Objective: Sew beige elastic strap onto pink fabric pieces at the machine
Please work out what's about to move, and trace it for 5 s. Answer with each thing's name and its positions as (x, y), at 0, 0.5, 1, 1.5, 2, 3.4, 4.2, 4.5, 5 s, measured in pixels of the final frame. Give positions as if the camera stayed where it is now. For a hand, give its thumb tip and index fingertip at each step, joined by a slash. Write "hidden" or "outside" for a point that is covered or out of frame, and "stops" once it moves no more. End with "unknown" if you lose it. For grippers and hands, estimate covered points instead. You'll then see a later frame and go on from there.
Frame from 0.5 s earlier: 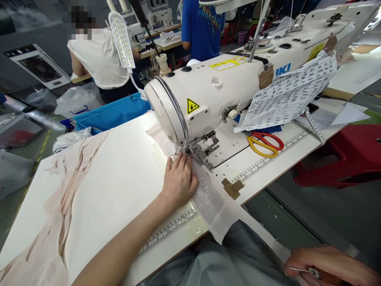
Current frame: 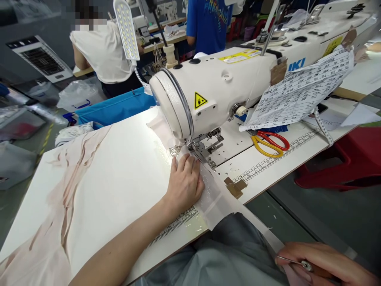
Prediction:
wooden-handled awl: hidden (287, 248) (264, 227) (245, 206) (240, 209) (260, 215) (233, 242) (222, 184) (207, 166)
pale pink fabric piece: (217, 203) (217, 190) (214, 181) (209, 173) (210, 179) (211, 183) (203, 188) (204, 180) (203, 177)
left hand: (210, 173)/(209, 159) (213, 175)/(211, 162) (212, 175)/(211, 163) (210, 172)/(208, 160) (203, 167)/(205, 157) (208, 172)/(209, 160) (199, 156)/(201, 158) stops

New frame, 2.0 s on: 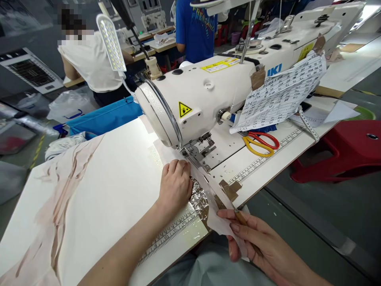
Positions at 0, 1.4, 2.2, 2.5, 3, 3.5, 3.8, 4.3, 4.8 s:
wooden-handled awl: (236, 213) (256, 217) (227, 250) (217, 189) (202, 171) (200, 171) (201, 170) (202, 172) (264, 226)
pale pink fabric piece: (205, 184) (206, 188) (198, 194) (199, 185) (198, 183) (197, 183) (198, 181) (198, 182) (228, 200)
left hand: (197, 173)/(200, 162) (203, 177)/(203, 165) (193, 161)/(196, 163) (194, 160)/(194, 162) (195, 159)/(193, 162) (195, 160)/(193, 160) (194, 158)/(192, 161) (192, 163)/(197, 162) (193, 169)/(203, 166)
right hand: (239, 217)/(227, 211) (253, 215)/(245, 217) (241, 243)/(213, 240) (228, 192)/(221, 188) (215, 175)/(208, 168) (214, 174)/(207, 168) (214, 174)/(208, 167) (215, 177)/(209, 166) (274, 226)/(260, 226)

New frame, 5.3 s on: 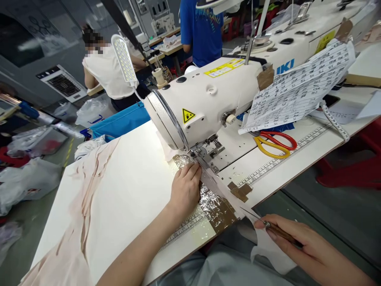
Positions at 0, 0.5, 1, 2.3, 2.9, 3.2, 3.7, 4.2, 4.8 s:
wooden-handled awl: (269, 226) (250, 209) (244, 203) (220, 180) (218, 177) (214, 185) (217, 184) (208, 169) (206, 167)
pale pink fabric piece: (232, 201) (230, 201) (228, 198) (220, 201) (214, 200) (208, 200) (204, 187) (198, 183) (198, 183)
left hand: (203, 177)/(214, 166) (197, 173)/(208, 162) (199, 172)/(209, 163) (198, 169)/(206, 161) (203, 172)/(207, 163) (202, 171)/(206, 160) (198, 159)/(201, 160) stops
right hand: (275, 229)/(263, 225) (258, 218)/(248, 219) (253, 207)/(244, 205) (232, 184)/(227, 187) (228, 180)/(222, 180) (226, 186)/(215, 181) (227, 188)/(220, 180) (220, 175)/(216, 169) (219, 174)/(215, 168)

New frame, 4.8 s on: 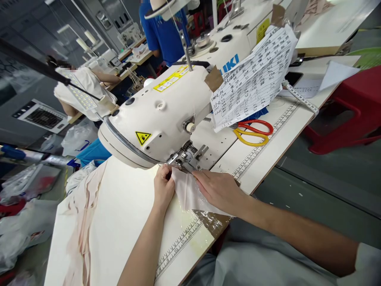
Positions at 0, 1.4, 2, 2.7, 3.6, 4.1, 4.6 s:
wooden-handled awl: (194, 175) (231, 210) (228, 211) (220, 200) (209, 194) (205, 191) (212, 195)
pale pink fabric piece: (189, 193) (211, 208) (211, 209) (210, 207) (207, 202) (199, 196) (200, 192)
left hand: (185, 168)/(189, 170) (193, 178)/(198, 171) (200, 183)/(200, 169) (201, 183)/(199, 167) (205, 187)/(201, 171) (194, 181)/(193, 166) (202, 185)/(201, 171)
right hand: (208, 178)/(204, 173) (251, 210)/(240, 209) (246, 210)/(232, 203) (238, 199)/(227, 192) (226, 192)/(217, 191) (221, 190)/(213, 188) (225, 194)/(219, 191)

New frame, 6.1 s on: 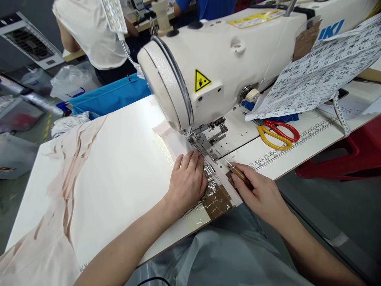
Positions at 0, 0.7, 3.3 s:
wooden-handled awl: (235, 170) (215, 176) (181, 190)
pale pink fabric piece: (205, 161) (176, 142) (160, 126)
left hand: (213, 170)/(212, 155) (205, 160)/(207, 148) (146, 219)/(151, 217)
right hand: (244, 174)/(238, 164) (221, 172)/(213, 169) (185, 199)/(179, 187)

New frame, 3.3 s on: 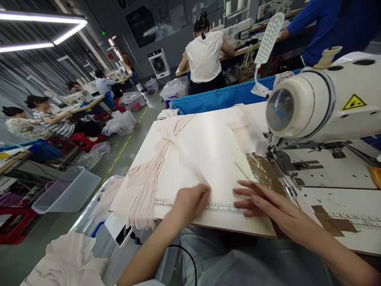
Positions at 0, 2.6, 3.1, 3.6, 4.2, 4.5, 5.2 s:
wooden-handled awl: (254, 185) hidden hidden hidden (369, 276) (345, 249) (327, 220)
pale pink fabric piece: (188, 163) (295, 221) (295, 216) (300, 211) (299, 198) (293, 190) (290, 193)
left hand: (214, 190)/(215, 192) (291, 185)/(283, 161) (290, 180)/(285, 163) (299, 188)/(290, 172) (297, 188)/(291, 173) (297, 187)/(291, 173) (279, 171)/(283, 167)

